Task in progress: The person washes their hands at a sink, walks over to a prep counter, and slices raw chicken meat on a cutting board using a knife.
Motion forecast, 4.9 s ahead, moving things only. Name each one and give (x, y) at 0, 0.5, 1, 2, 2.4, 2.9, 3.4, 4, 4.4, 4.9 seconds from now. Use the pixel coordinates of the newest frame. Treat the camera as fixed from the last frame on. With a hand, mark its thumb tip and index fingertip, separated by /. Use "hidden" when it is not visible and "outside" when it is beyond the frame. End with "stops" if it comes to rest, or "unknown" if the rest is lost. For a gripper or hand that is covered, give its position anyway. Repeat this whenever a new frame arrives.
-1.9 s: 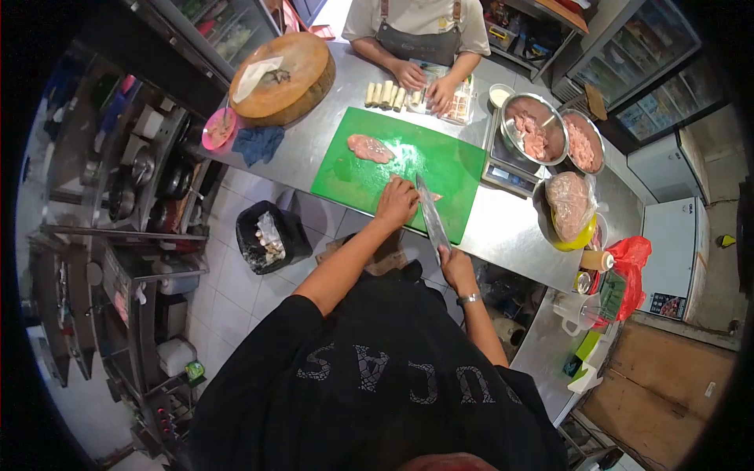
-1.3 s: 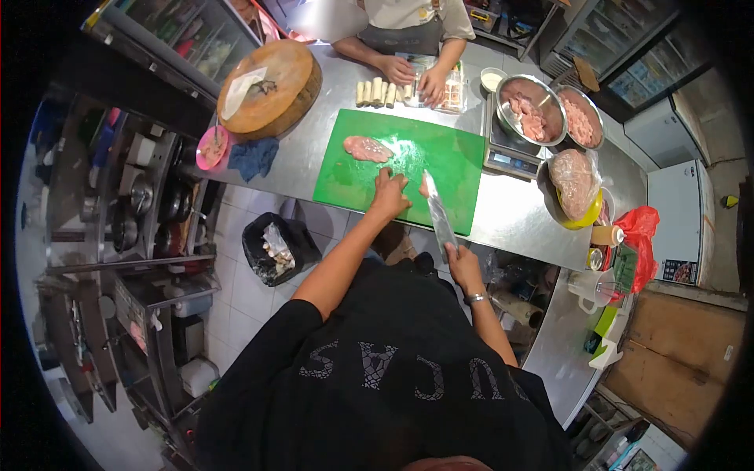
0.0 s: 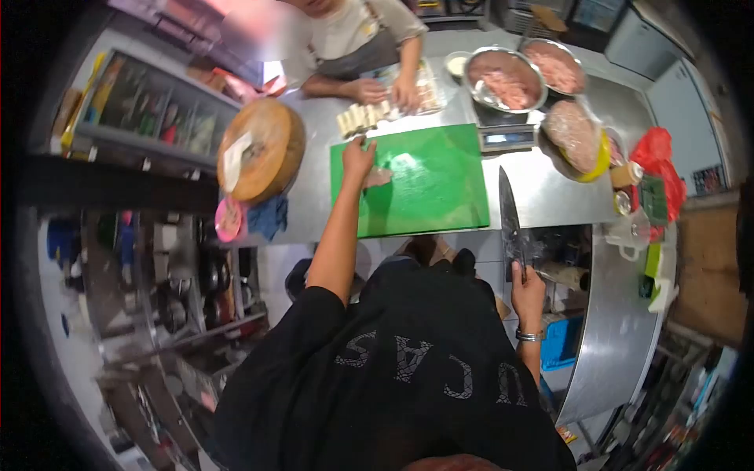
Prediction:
large kitchen knife: (511, 227) (479, 233) (499, 230) (445, 237) (436, 233) (428, 240) (409, 244) (450, 207) (417, 199) (525, 207)
large raw chicken fillet: (377, 178) (372, 178) (428, 193) (412, 200) (412, 200) (413, 201) (410, 202) (409, 204) (414, 202) (422, 200)
left hand: (380, 140)/(370, 134) (368, 175)/(353, 177) (415, 187)/(410, 185) (428, 235)/(414, 194) unknown
right hand: (515, 264)/(520, 275) (500, 261)/(508, 261) (501, 252)/(505, 263) (448, 261)/(456, 272) (440, 255)/(450, 268) (429, 254)/(442, 268) (416, 254)/(431, 264) (474, 221)/(478, 218) (448, 204)/(449, 199) (545, 235)/(546, 231)

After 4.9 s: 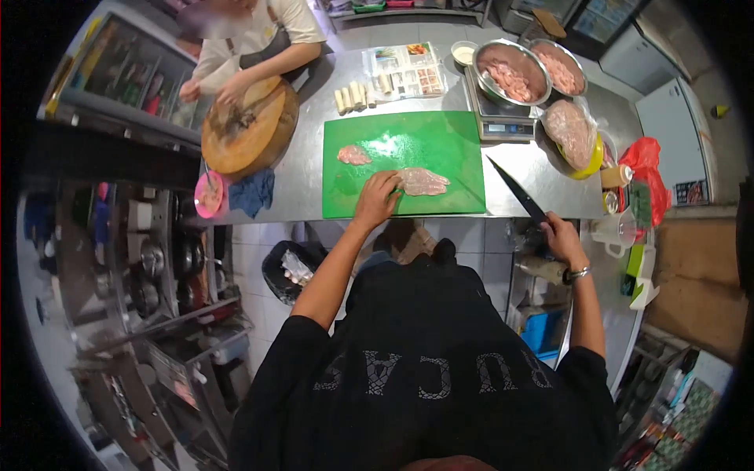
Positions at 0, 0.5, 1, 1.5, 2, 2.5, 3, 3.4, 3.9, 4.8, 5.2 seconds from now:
large kitchen knife: (523, 197) (419, 212) (425, 239) (430, 204) (449, 248) (442, 211) (451, 244) (466, 236) (453, 228) (455, 219) (410, 207)
large raw chicken fillet: (422, 181) (425, 181) (422, 182) (427, 181) (428, 182) (426, 175) (435, 183) (435, 181) (419, 173) (415, 182) (396, 181)
left hand: (400, 191)/(400, 181) (395, 189)/(396, 183) (392, 171)/(391, 166) (408, 191)/(407, 183) (401, 174)/(400, 168) (423, 194)/(424, 188) (410, 171)/(413, 167) (433, 195)/(434, 189) (408, 179)/(414, 167) (413, 188)/(413, 178) (399, 193)/(392, 164)
right hand: (542, 225)/(542, 221) (426, 235)/(433, 242) (437, 266)/(444, 272) (436, 227)/(441, 238) (462, 271)/(470, 279) (447, 235)/(451, 245) (461, 270)/(469, 277) (472, 265)/(476, 277) (458, 254)/(463, 261) (459, 246)/(465, 257) (417, 223)/(427, 232)

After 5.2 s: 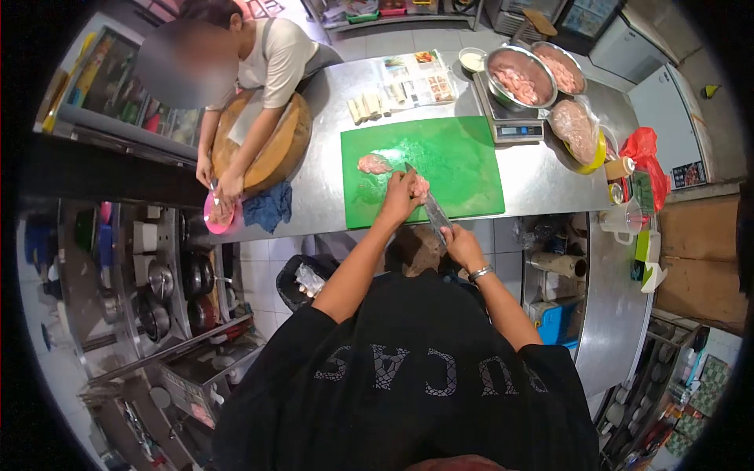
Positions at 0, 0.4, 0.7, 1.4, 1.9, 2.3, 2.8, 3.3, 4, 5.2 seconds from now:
large kitchen knife: (435, 212) (458, 188) (537, 189) (454, 225) (487, 192) (467, 219) (455, 230) (447, 227) (431, 212) (426, 213)
large raw chicken fillet: (419, 187) (440, 154) (514, 66) hidden hidden hidden hidden hidden hidden hidden
small raw chicken slice: (373, 164) (373, 164) (373, 164) (377, 163) (391, 160) (430, 192) (429, 191) (433, 192) (440, 193) (419, 194)
left hand: (423, 199)/(416, 170) (444, 164)/(436, 140) (522, 74)/(508, 59) (372, 162)/(359, 158) (397, 159)/(391, 152) (415, 192)/(413, 185) (433, 219)/(426, 190) unknown
right hand: (444, 227)/(452, 235) (470, 215)/(477, 224) (538, 224)/(540, 237) (477, 248)/(486, 252) (493, 224)/(498, 228) (479, 243)/(484, 258) (466, 250)/(471, 263) (460, 244)/(466, 257) (442, 229)/(449, 241) (438, 235)/(448, 249)

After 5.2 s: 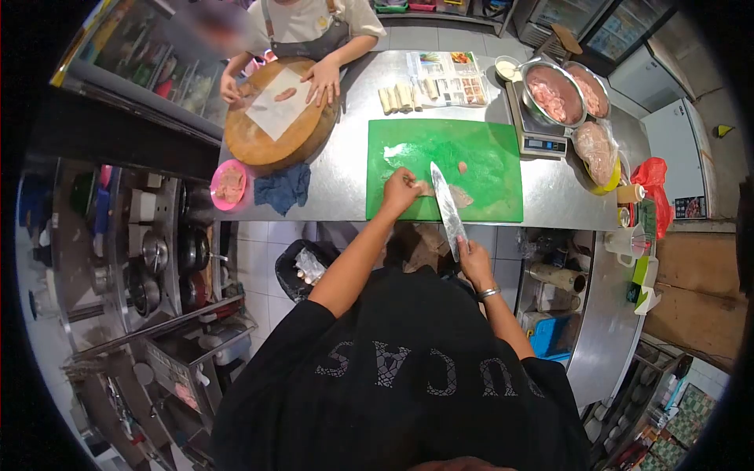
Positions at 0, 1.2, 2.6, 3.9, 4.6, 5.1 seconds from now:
large kitchen knife: (449, 213) (465, 216) (503, 251) (515, 227) (488, 211) (567, 179)
small raw chicken slice: (448, 194) (459, 196) (454, 191) (443, 184) (446, 190) (513, 110)
left hand: (422, 186)/(414, 184) (440, 198)/(439, 192) (435, 182)/(434, 177) (449, 202)/(444, 196) (452, 201)/(436, 171) (523, 121)/(516, 99)
right hand: (460, 237)/(466, 252) (469, 238)/(473, 251) (508, 275)/(515, 285) (516, 241)/(523, 242) (485, 238)/(488, 239) (528, 222)/(529, 228)

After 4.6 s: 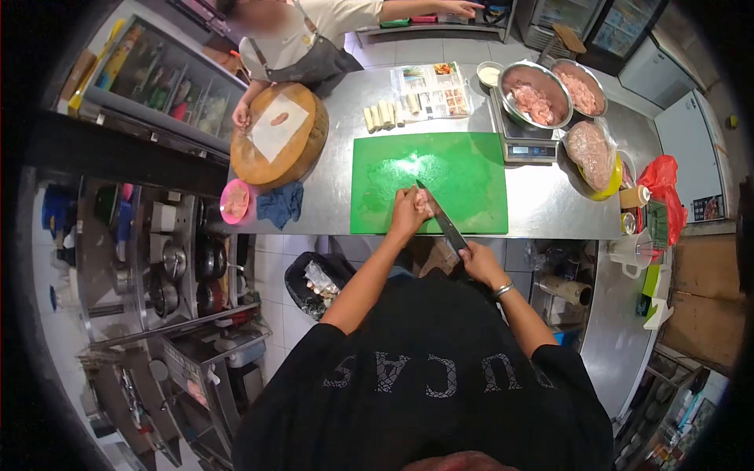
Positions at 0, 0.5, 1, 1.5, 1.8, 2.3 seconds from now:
large kitchen knife: (445, 224) (503, 185) (549, 238) (450, 179) (443, 191) (396, 273)
small raw chicken slice: (423, 204) (474, 117) hidden hidden hidden hidden
left hand: (431, 214)/(414, 185) (485, 128)/(476, 106) (467, 160)/(461, 147) (322, 346)/(316, 346) (360, 399)/(359, 401) (353, 421)/(356, 422)
right hand: (463, 250)/(468, 252) (494, 233)/(499, 239) (536, 275)/(538, 278) (481, 203)/(481, 190) (471, 213)/(473, 200) (370, 367)/(367, 356)

